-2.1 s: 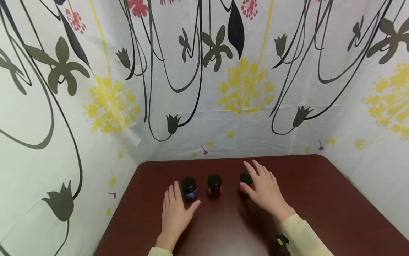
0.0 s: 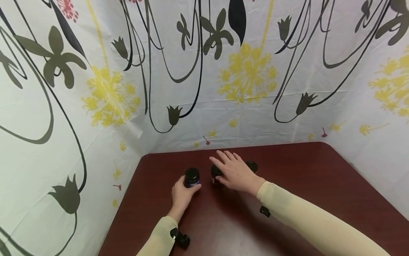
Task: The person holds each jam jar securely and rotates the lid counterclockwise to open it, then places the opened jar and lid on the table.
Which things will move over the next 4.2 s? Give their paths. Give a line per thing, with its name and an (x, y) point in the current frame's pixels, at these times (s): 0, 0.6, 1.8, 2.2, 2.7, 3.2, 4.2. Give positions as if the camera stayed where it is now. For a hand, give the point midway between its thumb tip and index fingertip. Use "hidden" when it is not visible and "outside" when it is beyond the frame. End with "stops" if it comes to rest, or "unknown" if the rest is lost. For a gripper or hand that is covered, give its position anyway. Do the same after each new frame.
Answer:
jam jar with blue label: (193, 181) (194, 180) (202, 184) (204, 186) (208, 187) (211, 188) (213, 194)
black jar lid with white inside: (192, 174) (194, 174) (206, 178) (209, 180) (214, 182) (217, 183) (220, 189)
left hand: (200, 180) (201, 180) (210, 184) (212, 186) (216, 187) (218, 188) (222, 195)
right hand: (217, 168) (215, 166) (217, 168) (222, 176) (219, 177) (221, 180) (224, 187)

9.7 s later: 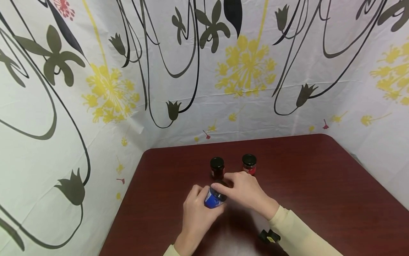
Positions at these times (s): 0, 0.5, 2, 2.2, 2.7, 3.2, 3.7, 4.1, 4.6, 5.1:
black jar lid with white inside: (220, 191) (221, 191) (223, 192) (223, 192) (224, 192) (224, 194) (224, 195) (224, 196) (226, 197) (229, 193)
left hand: (223, 197) (224, 198) (227, 200) (226, 199) (226, 199) (226, 202) (226, 203) stops

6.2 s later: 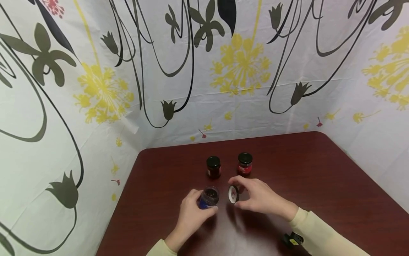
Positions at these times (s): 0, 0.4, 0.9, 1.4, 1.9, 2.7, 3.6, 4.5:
jam jar with blue label: (208, 199) (205, 198) (203, 197) (199, 196) (196, 195) (189, 189) (186, 186) (183, 185)
black jar lid with white inside: (233, 194) (239, 194) (248, 195) (258, 192) (267, 189) (281, 184) (289, 183) (288, 185)
left hand: (218, 200) (215, 200) (212, 199) (208, 197) (205, 195) (199, 190) (195, 187) (193, 187)
right hand: (235, 194) (242, 195) (251, 195) (261, 193) (270, 190) (285, 184) (292, 183) (292, 186)

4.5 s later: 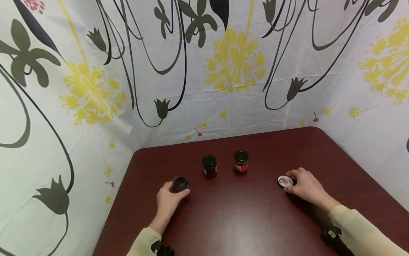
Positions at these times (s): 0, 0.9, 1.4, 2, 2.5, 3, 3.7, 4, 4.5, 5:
left hand: (188, 187) (184, 181) (181, 179) (176, 174) (175, 169) (180, 168) (203, 171) (212, 173) stops
right hand: (288, 183) (289, 182) (287, 178) (282, 168) (277, 159) (271, 154) (265, 150) (261, 148) (254, 149) (247, 150)

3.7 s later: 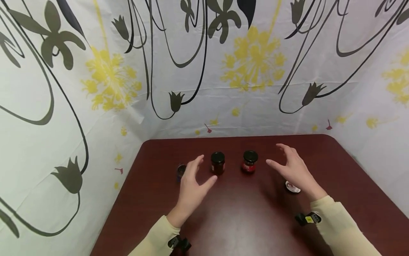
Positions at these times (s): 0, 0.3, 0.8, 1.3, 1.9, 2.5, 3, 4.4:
left hand: (214, 167) (221, 170) (219, 170) (217, 168) (218, 166) (219, 164) (222, 164) (223, 165)
right hand: (276, 153) (272, 150) (265, 150) (258, 151) (252, 150) (246, 151) unknown

